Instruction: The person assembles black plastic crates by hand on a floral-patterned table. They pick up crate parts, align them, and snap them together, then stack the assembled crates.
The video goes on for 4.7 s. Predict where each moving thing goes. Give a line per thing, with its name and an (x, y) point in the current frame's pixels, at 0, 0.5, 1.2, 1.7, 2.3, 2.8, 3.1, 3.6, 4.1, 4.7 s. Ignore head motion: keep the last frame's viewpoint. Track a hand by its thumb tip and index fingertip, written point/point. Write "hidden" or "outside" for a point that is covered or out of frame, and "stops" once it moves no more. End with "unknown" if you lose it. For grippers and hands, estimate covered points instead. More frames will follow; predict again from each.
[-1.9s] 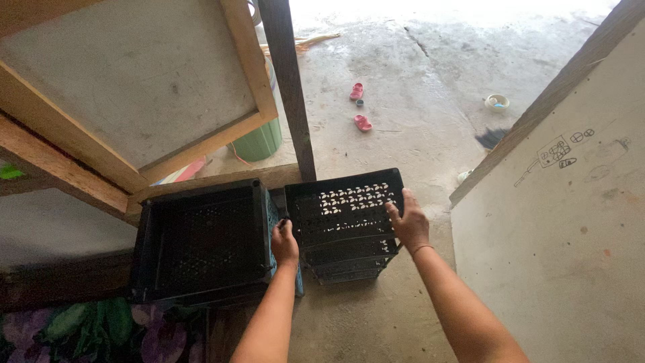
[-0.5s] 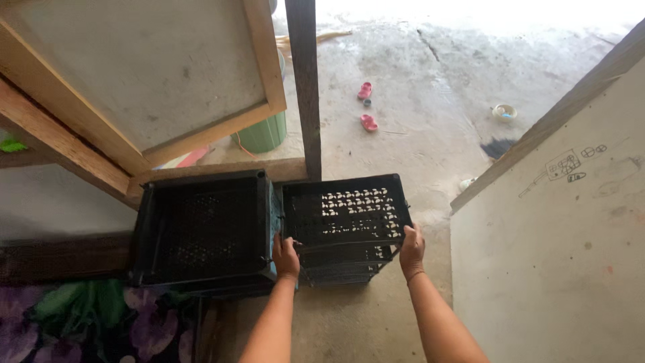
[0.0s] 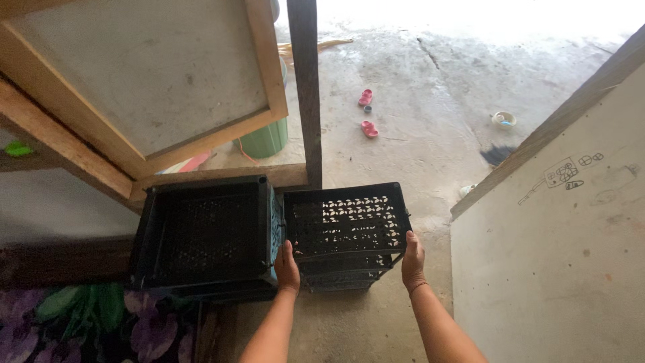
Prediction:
black tiered plastic rack: (345, 252) (356, 268) (319, 309) outside outside outside outside outside (93, 350) (97, 350)
black perforated plastic tray: (346, 220) (358, 235) (284, 315) outside outside outside outside outside outside outside
small black plastic hook: (409, 214) (431, 222) (368, 252) hidden hidden hidden hidden outside outside outside
left hand: (286, 242)/(295, 244) (287, 273)/(300, 277) outside outside outside outside outside outside outside outside
right hand: (411, 232)/(400, 231) (438, 248)/(421, 249) (390, 285)/(376, 290) outside outside outside outside outside/(22, 326) (34, 306)/(38, 298) outside/(22, 311)

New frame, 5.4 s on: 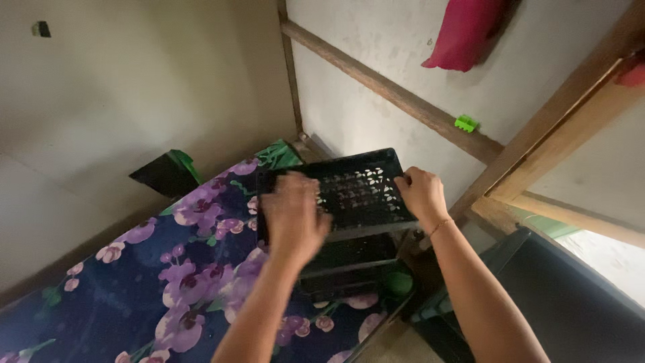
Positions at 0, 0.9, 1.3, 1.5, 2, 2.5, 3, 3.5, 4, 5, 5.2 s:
black tiered plastic rack: (343, 242) (345, 246) (348, 241) (348, 241) (348, 241) (348, 241) (348, 241) (348, 241) (348, 241) (364, 240) (365, 241)
black perforated plastic tray: (338, 197) (335, 197) (335, 197) (335, 197) (335, 197) (335, 197) (335, 197) (335, 197) (335, 197) (364, 195) (363, 196)
small black plastic hook: hidden (405, 172) (322, 195) (296, 210) (225, 251) (226, 293) (267, 304) (270, 305) hidden hidden hidden
left hand: (323, 219)/(309, 183) (360, 220)/(351, 205) (321, 209)/(313, 185) (301, 219)/(295, 201) (232, 256)/(227, 244) (220, 307)/(213, 293) (245, 328)/(244, 322) (259, 324)/(260, 318) (224, 303)/(224, 292) (286, 239)/(280, 222) (284, 240)/(278, 225)
right hand: (398, 178)/(406, 182) (407, 162)/(402, 159) (341, 186)/(328, 185) (303, 204)/(298, 206) (263, 241)/(260, 239) (239, 290)/(235, 289) (268, 303)/(269, 301) (271, 302)/(271, 302) (240, 295)/(240, 290) (273, 209)/(292, 203) (276, 206)/(289, 208)

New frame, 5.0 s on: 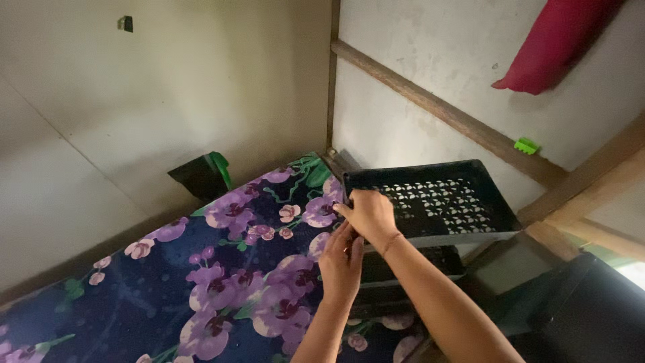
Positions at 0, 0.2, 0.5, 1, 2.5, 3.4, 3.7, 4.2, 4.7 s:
black tiered plastic rack: (413, 254) (414, 255) (417, 258) (418, 265) (353, 255) (353, 255) (353, 255) (353, 255) (417, 262)
small black plastic hook: hidden hidden hidden (344, 199) (299, 327) hidden hidden hidden hidden
left hand: (358, 238)/(351, 220) (354, 240)/(348, 223) (352, 243)/(349, 230) (350, 249)/(343, 233) (285, 346)/(285, 336) (295, 335)/(294, 326) (292, 296)/(288, 286) (343, 263)/(341, 244) (354, 254)/(357, 267)
right hand: (336, 208)/(354, 204) (337, 205)/(349, 209) (341, 205)/(351, 212) (355, 192)/(343, 193) (300, 325)/(299, 325) (296, 329)/(300, 330) (301, 314)/(298, 310) (357, 297)/(355, 288) (379, 267)/(384, 247)

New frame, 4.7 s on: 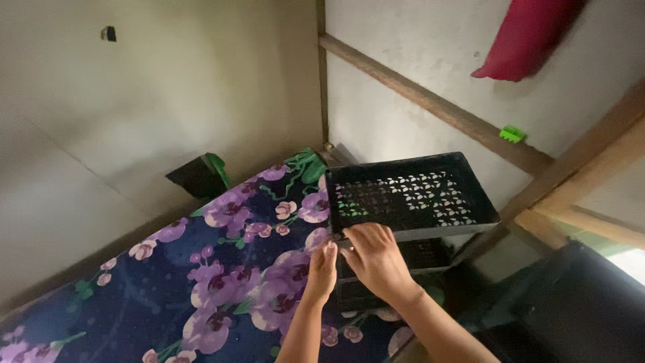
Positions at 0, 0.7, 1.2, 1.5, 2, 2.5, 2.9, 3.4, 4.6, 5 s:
black tiered plastic rack: (405, 247) (406, 255) (418, 253) (422, 251) (417, 257) (404, 257) (426, 269) (435, 275) (386, 268) (368, 250)
black perforated plastic tray: (408, 198) (416, 200) (434, 198) (436, 199) (432, 203) (427, 205) (452, 235) (476, 248) (394, 225) (366, 204)
left hand: (334, 241)/(339, 254) (346, 241)/(360, 245) (361, 235)/(379, 248) (361, 235)/(378, 245) (349, 243)/(363, 251) (334, 195)/(339, 177) (352, 198)/(362, 210) (378, 205)/(383, 218) (309, 189)/(318, 201) (332, 178)/(327, 172)
right hand: (345, 252)/(349, 232) (348, 244)/(360, 237) (360, 229)/(376, 232) (365, 225)/(381, 232) (353, 235)/(381, 236) (325, 177)/(344, 176) (354, 188)/(366, 201) (383, 191)/(385, 200) (513, 175)/(508, 172) (462, 214)/(453, 214)

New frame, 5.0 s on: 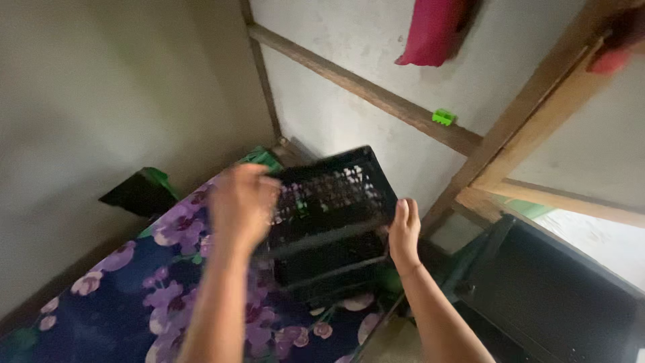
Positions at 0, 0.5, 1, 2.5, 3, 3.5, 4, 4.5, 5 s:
black tiered plastic rack: (328, 247) (310, 256) (308, 255) (324, 266) (322, 267) (326, 265) (331, 255) (335, 248) (325, 253)
black perforated plastic tray: (321, 202) (292, 197) (296, 199) (289, 244) (303, 227) (317, 222) (333, 211) (336, 199) (320, 206)
left hand: (265, 189)/(261, 182) (356, 212)/(343, 213) (360, 209)/(344, 214) (361, 164)/(352, 175) (345, 175)/(328, 174) (224, 244)/(224, 244) (262, 267)/(271, 260) (270, 253)/(276, 265) (244, 240)/(247, 230)
right hand: (402, 203)/(396, 204) (373, 208)/(363, 216) (376, 207)/(372, 222) (360, 187)/(347, 185) (373, 173)/(358, 180) (388, 208)/(380, 206) (416, 229)/(412, 209) (419, 205)/(413, 201) (410, 222)/(398, 219)

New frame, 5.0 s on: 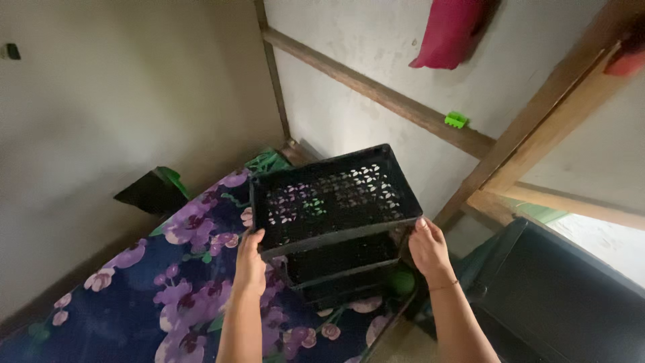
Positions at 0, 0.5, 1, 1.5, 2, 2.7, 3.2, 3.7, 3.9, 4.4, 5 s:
black tiered plastic rack: (338, 247) (338, 250) (351, 251) (353, 262) (361, 260) (351, 258) stops
black perforated plastic tray: (333, 200) (332, 188) (347, 197) (356, 208) (367, 204) (340, 201) (244, 233) (134, 285) (119, 298) (173, 291) (248, 296)
left hand: (256, 233)/(259, 223) (254, 226)/(259, 217) (271, 235)/(264, 219) (256, 214)/(261, 202) (277, 192)/(282, 186) (224, 203)/(243, 192) (150, 273)/(120, 244) (33, 361)/(10, 332) outside outside/(119, 353) (220, 341)/(206, 332)
right hand: (424, 217)/(411, 214) (424, 213)/(408, 219) (403, 163)/(419, 145) (286, 185)/(293, 181) (287, 177)/(301, 174) (251, 189)/(262, 180) (155, 230)/(157, 203) (207, 223)/(216, 181) (216, 244)/(215, 213) (236, 260)/(236, 244) (291, 283)/(292, 272)

